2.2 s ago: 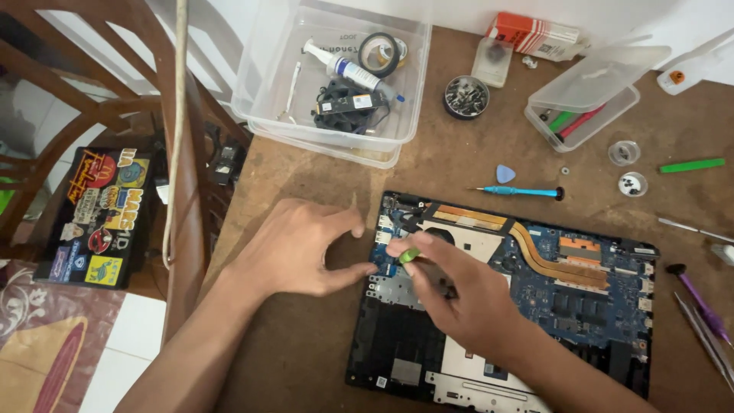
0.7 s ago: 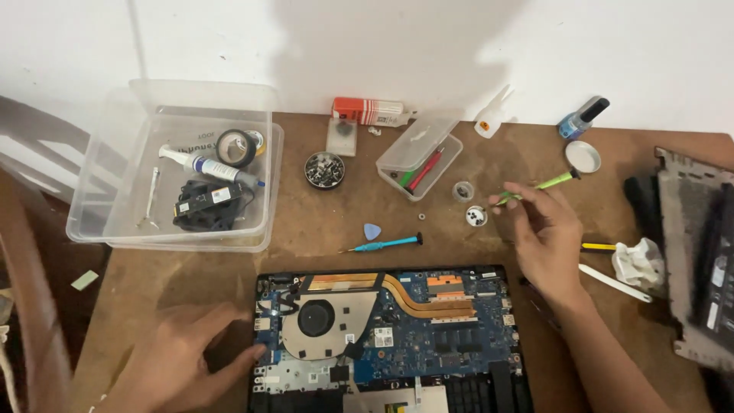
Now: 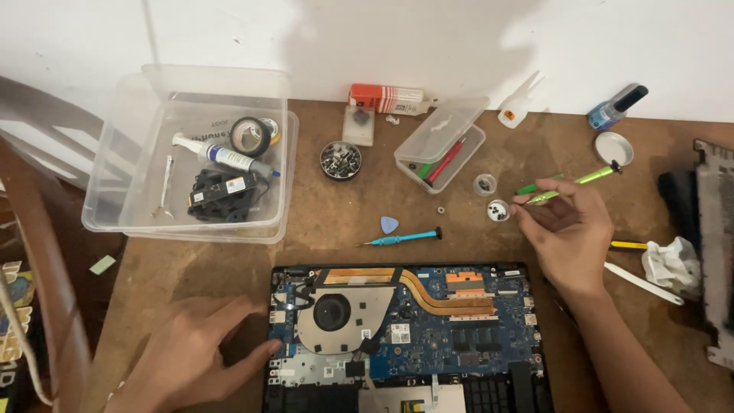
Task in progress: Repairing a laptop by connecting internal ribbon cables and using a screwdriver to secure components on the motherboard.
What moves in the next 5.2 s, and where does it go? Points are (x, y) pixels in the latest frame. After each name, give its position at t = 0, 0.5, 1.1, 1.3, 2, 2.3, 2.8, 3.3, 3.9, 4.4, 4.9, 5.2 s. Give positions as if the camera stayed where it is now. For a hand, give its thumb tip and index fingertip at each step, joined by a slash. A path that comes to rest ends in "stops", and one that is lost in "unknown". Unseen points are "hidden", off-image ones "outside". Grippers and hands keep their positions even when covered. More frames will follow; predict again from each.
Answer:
green precision screwdriver: (576, 181) (596, 197) (441, 244) (445, 244) (450, 233) (451, 233) (447, 232) (447, 232) (438, 245) (418, 266) (442, 252) (452, 249)
left hand: (278, 341)/(267, 316) (281, 345)/(257, 328) (322, 374)/(302, 363) (320, 373)/(302, 362) (319, 373)/(299, 365) (318, 374)/(298, 364) (318, 375)/(298, 365) (318, 377)/(303, 361) (318, 376)/(301, 359) (316, 373)/(297, 359) (312, 367)/(303, 340) (315, 363)/(306, 338)
right hand: (517, 207)/(539, 186) (542, 215)/(544, 210) (409, 284)/(400, 259) (409, 285)/(402, 263) (414, 276)/(413, 271) (412, 278)/(412, 268) (412, 274)/(413, 273) (413, 278)/(412, 273) (401, 291)/(402, 273) (398, 286)/(397, 277) (417, 286)/(407, 264) (423, 284)/(414, 260)

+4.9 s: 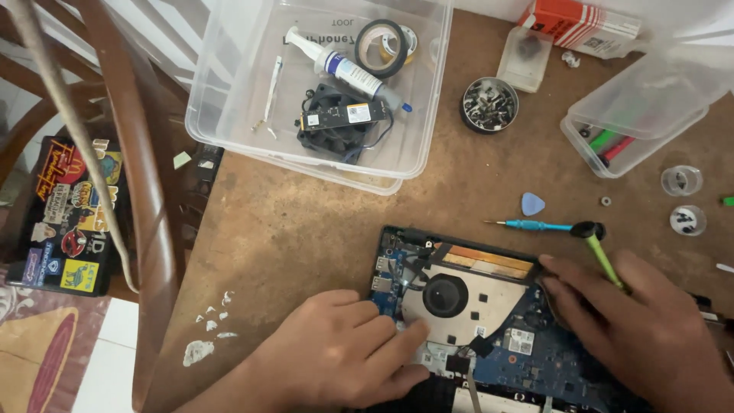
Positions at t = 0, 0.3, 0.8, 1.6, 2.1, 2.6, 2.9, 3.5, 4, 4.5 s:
green precision screwdriver: (606, 262) (613, 258) (615, 265) (607, 257) (617, 258) (522, 324) (513, 327) (489, 344) (513, 311) (608, 340)
left hand: (431, 370)/(421, 331) (433, 363)/(422, 328) (438, 335)/(425, 325) (444, 343)/(423, 332) (446, 340)/(417, 339) (441, 347)/(409, 337) (440, 346)/(407, 333) (442, 339)/(421, 329) (444, 340)/(418, 326) (458, 346)/(447, 348)
right hand: (550, 291)/(547, 262) (552, 287)/(549, 256) (547, 285)/(551, 260) (549, 280)/(549, 254) (550, 283)/(550, 262) (493, 360)/(478, 330) (489, 354)/(481, 334) (473, 352)/(507, 377) (503, 341)/(502, 334) (581, 359)/(566, 335)

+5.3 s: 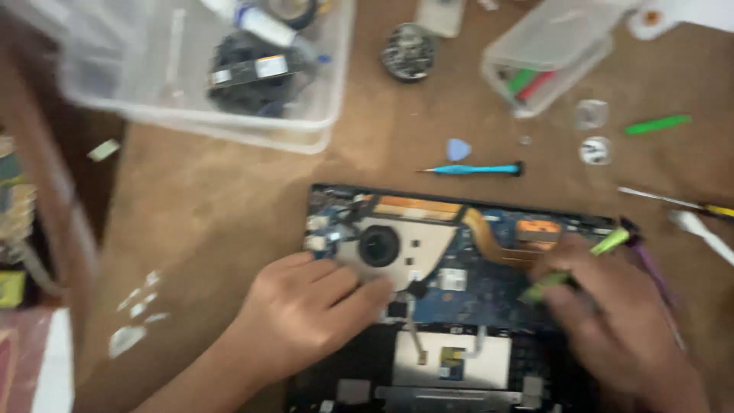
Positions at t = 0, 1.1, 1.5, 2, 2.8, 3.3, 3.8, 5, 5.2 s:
green precision screwdriver: (573, 265) (617, 243) stops
thin metal tweezers: hidden (648, 291) (654, 297) (661, 286) (503, 244) (485, 255) (474, 270) (436, 280) (435, 280)
left hand: (389, 293)/(382, 294) (399, 293)/(377, 289) (397, 299)/(388, 286) (392, 294)/(380, 288) (389, 293)/(371, 292) (389, 289)/(367, 294) stops
right hand: (547, 290)/(543, 284) (655, 320)/(665, 296) (668, 299)/(663, 297) (675, 307)/(681, 260) (488, 254)/(510, 235) (478, 260)/(504, 243) (475, 278)/(483, 272) (453, 280)/(448, 270) (452, 280)/(447, 270)

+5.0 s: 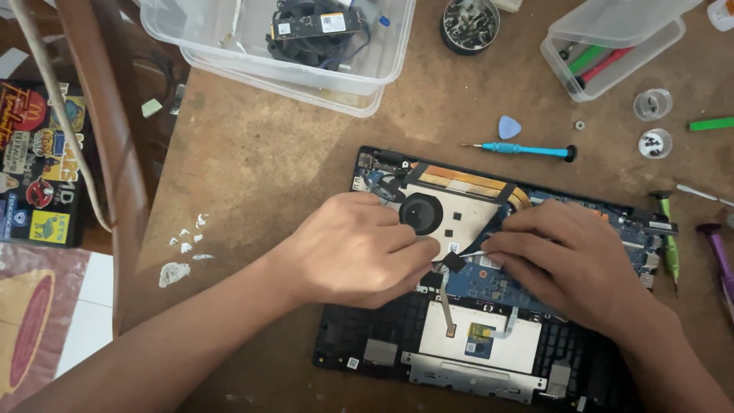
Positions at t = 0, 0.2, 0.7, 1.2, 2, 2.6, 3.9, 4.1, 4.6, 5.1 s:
thin metal tweezers: (476, 254) (475, 253) (477, 252) (476, 251) (475, 250) (476, 249) (475, 249) (474, 248) (474, 249) (482, 299)
right hand: (494, 255)/(489, 244) (492, 254)/(489, 244) (497, 254)/(492, 245) (496, 250)/(493, 245) (494, 247)/(493, 243) (492, 248)/(495, 241) (493, 246)/(494, 239) (492, 246)/(494, 239) (493, 245)/(494, 238) (460, 278)/(462, 257)

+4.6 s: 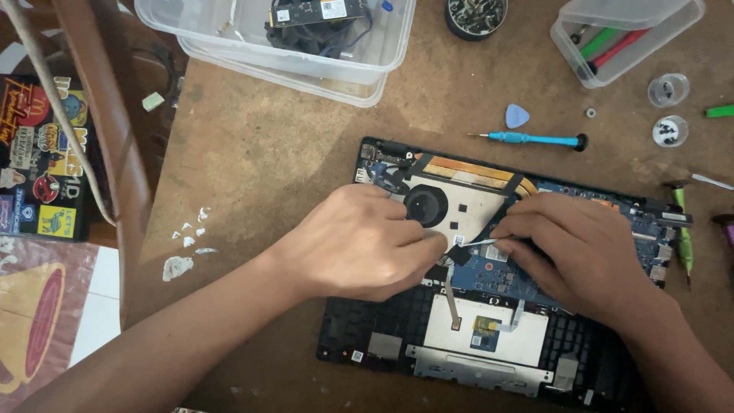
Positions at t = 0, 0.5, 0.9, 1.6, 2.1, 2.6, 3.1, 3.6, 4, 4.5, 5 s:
thin metal tweezers: (482, 242) (490, 293) (461, 277) (460, 239) (460, 243) (489, 282) (460, 252) (466, 266) (476, 269) (495, 317) (502, 352)
left hand: (439, 241)/(404, 255) (432, 251)/(410, 252) (429, 252)/(402, 253) (430, 252)/(395, 258) (429, 248)/(391, 260) (417, 249)/(401, 252) (415, 244)/(390, 259) (411, 245)/(386, 259) (410, 242)/(382, 258) (411, 237)/(385, 257) (425, 244)/(399, 256)
right hand: (500, 239)/(502, 231) (467, 271)/(469, 251) (459, 263)/(461, 243) (463, 251)/(468, 239) (471, 252)/(469, 243) (459, 264)/(460, 237) (468, 257)/(456, 246) (464, 257)/(461, 249) (471, 258)/(463, 257) (470, 281)/(464, 268) (487, 291)/(483, 271)

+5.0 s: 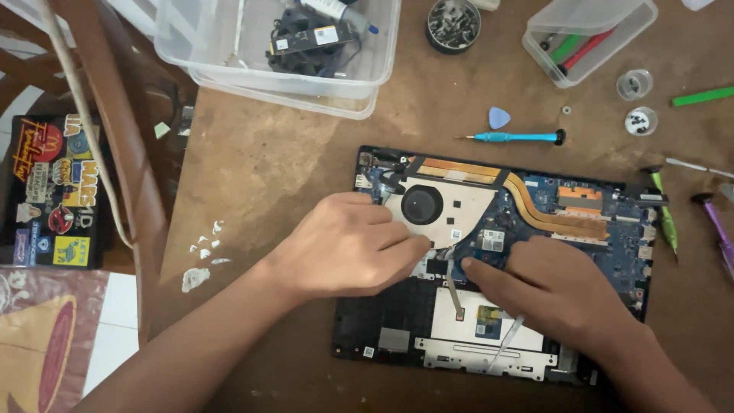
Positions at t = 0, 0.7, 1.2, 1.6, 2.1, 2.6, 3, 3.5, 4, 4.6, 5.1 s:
green precision screwdriver: (665, 212) (665, 212) (665, 212) (665, 212) (665, 212) (665, 212) (665, 212) (665, 212) (665, 212) (665, 212) (680, 197)
thin metal tweezers: (507, 338) (499, 337) (513, 343) (541, 237) (529, 233) (531, 241) (526, 236) (620, 288) (683, 322) (677, 258) hidden
left hand: (424, 238)/(401, 252) (425, 237)/(407, 238) (425, 242)/(404, 230) (415, 248)/(366, 232) (405, 241)/(377, 212) (401, 254)/(382, 215) (400, 256)/(381, 216) (392, 256)/(374, 223) (399, 259)/(380, 206) (392, 253)/(369, 218) (388, 257)/(366, 230)
right hand: (488, 282)/(482, 264) (476, 274)/(470, 261) (484, 278)/(479, 263) (518, 198)/(522, 176) (519, 207)/(531, 177) (517, 225)/(532, 189) (517, 216)/(532, 185) (699, 211)/(668, 204) (696, 329)/(702, 326) (704, 259)/(721, 230) (687, 229)/(698, 219)

